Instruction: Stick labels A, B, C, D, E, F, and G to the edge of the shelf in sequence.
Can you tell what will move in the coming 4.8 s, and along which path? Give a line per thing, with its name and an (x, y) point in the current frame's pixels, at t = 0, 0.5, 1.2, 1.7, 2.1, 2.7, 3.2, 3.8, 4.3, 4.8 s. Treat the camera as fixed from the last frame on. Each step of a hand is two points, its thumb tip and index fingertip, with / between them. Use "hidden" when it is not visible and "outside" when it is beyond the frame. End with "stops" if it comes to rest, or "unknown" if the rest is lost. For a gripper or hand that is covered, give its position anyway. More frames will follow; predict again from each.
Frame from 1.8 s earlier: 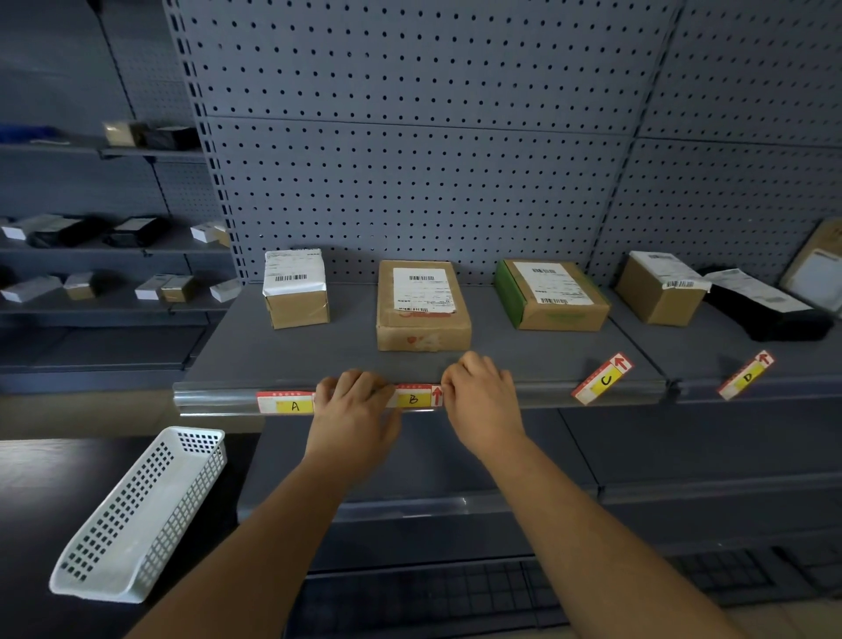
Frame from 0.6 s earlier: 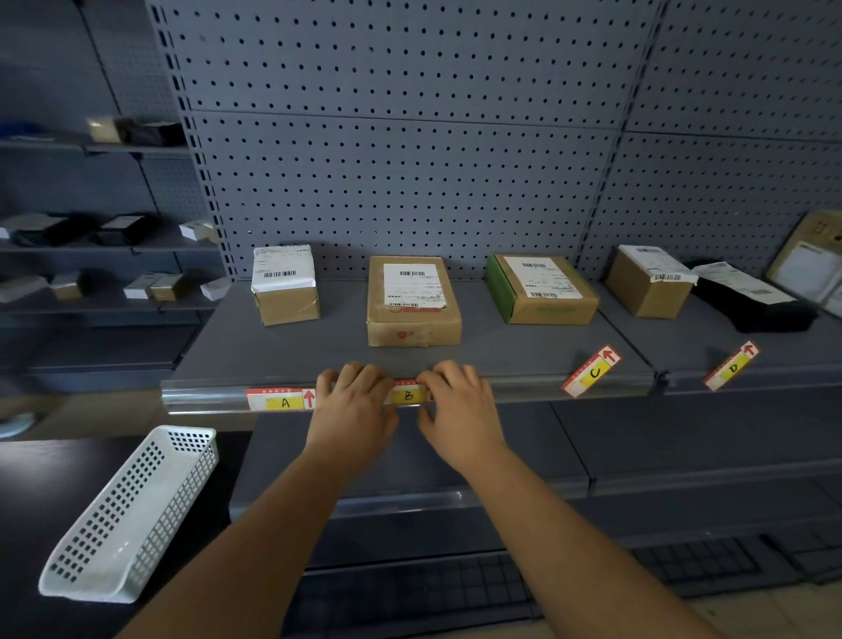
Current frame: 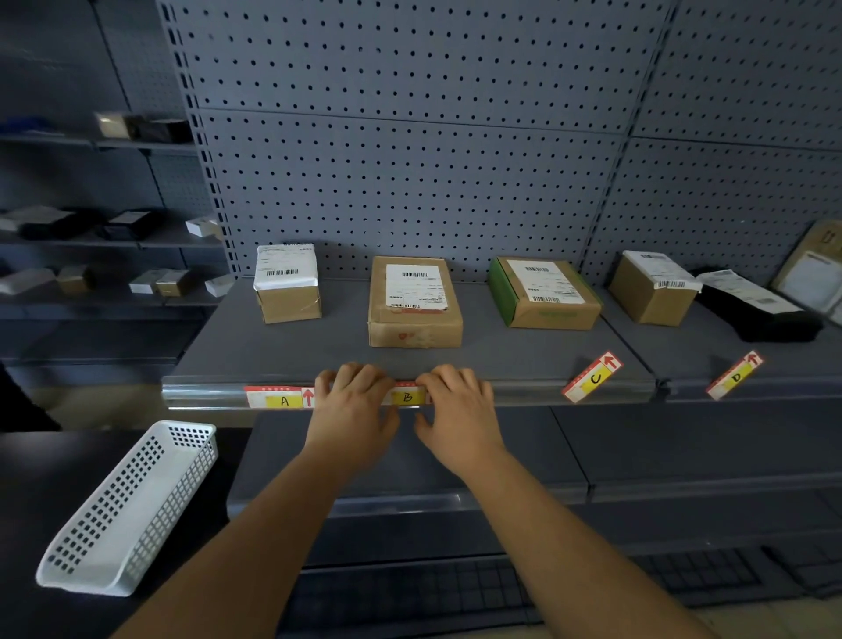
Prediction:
left hand: (393, 408)/(392, 388) (387, 407)/(383, 387) (390, 413)/(388, 388) (385, 416)/(383, 382) (495, 471)/(469, 437) (581, 418)/(565, 392) (588, 409)/(578, 386) (594, 406)/(587, 388) (600, 404)/(591, 388) (599, 411)/(587, 390)
right hand: (417, 413)/(417, 383) (416, 405)/(424, 388) (417, 414)/(422, 385) (432, 419)/(439, 389) (554, 460)/(550, 422) (634, 394)/(630, 355) (635, 420)/(636, 377) (631, 417)/(628, 383) stops

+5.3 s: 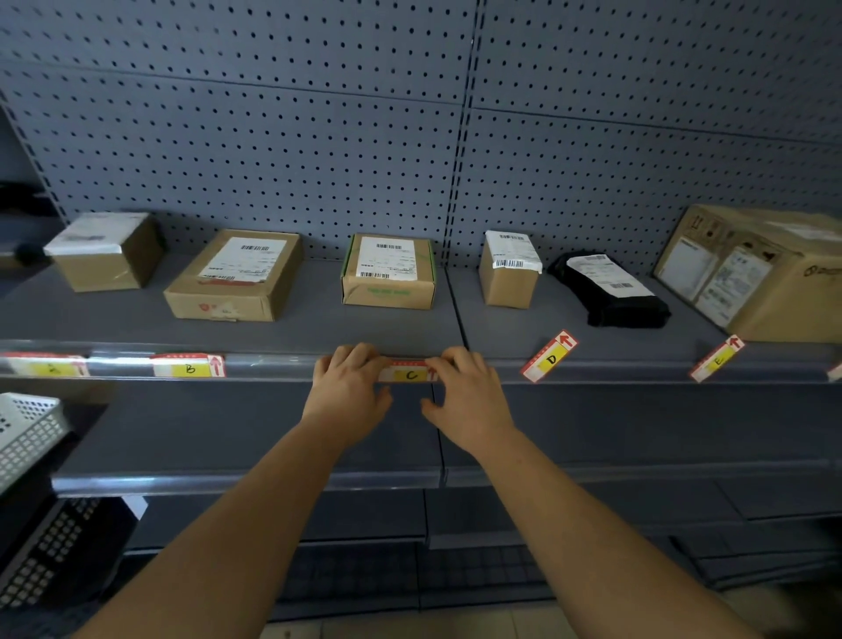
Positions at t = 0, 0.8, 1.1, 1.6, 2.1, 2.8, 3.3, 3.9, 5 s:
red and yellow label D: (549, 356) (549, 356) (547, 359) (555, 372) stops
left hand: (386, 387)/(386, 363) (524, 414)/(517, 384) (527, 383)/(524, 361) (540, 383)/(534, 364) (550, 384)/(539, 368) (667, 393)/(641, 378) (707, 393)/(693, 372) (728, 392)/(715, 364) (727, 393)/(715, 366)
right hand: (421, 399)/(427, 363) (581, 399)/(580, 363) (573, 366)/(563, 323) (586, 392)/(584, 359) (584, 398)/(583, 366) (731, 389)/(725, 363) (752, 374)/(744, 328) (752, 397)/(750, 358) (748, 394)/(742, 362)

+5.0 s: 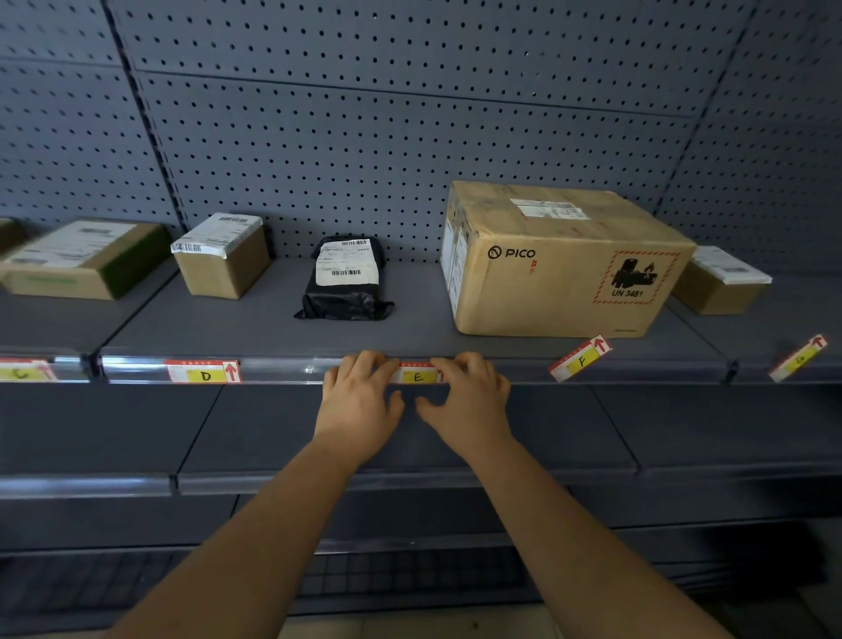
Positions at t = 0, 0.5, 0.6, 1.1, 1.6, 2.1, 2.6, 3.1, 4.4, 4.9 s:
red and yellow label E: (416, 373) (404, 374) (394, 374) (343, 373) (342, 372) (343, 373) (343, 373) (343, 373) (343, 373) hidden
left hand: (395, 395)/(392, 364) (384, 392)/(380, 363) (372, 392)/(369, 365) (314, 395)/(314, 364) (330, 398)/(331, 364) (494, 417)/(489, 390) (551, 386)/(551, 361) (572, 387)/(562, 363) (650, 406)/(628, 378) (801, 387)/(780, 364)
right hand: (416, 396)/(432, 360) (405, 398)/(418, 362) (397, 399)/(409, 360) (344, 404)/(356, 358) (375, 401)/(385, 364) (554, 424)/(560, 386) (594, 376)/(598, 330) (615, 403)/(618, 358) (711, 409)/(704, 381) outside

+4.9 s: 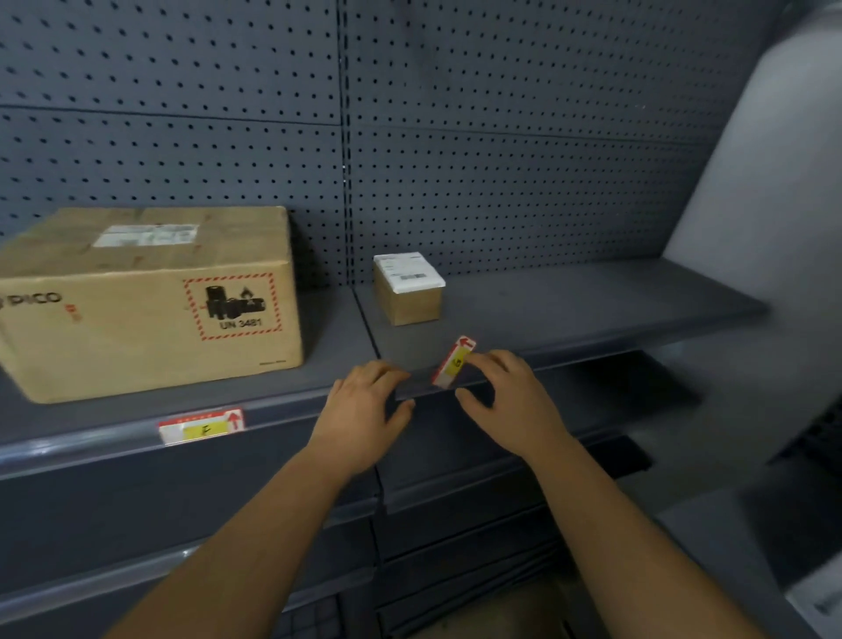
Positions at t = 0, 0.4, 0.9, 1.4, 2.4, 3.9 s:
red and yellow label G: (454, 361) (454, 363) (466, 373) (464, 376) (466, 375) (450, 380)
left hand: (410, 401)/(405, 376) (428, 389)/(424, 365) (453, 397)/(447, 370) (453, 394)/(449, 370) (450, 389)/(446, 365) (423, 376)/(422, 361)
right hand: (461, 392)/(466, 358) (478, 367)/(467, 325) (479, 396)/(483, 354) (477, 400)/(481, 362) (478, 388)/(480, 357) (469, 387)/(468, 362)

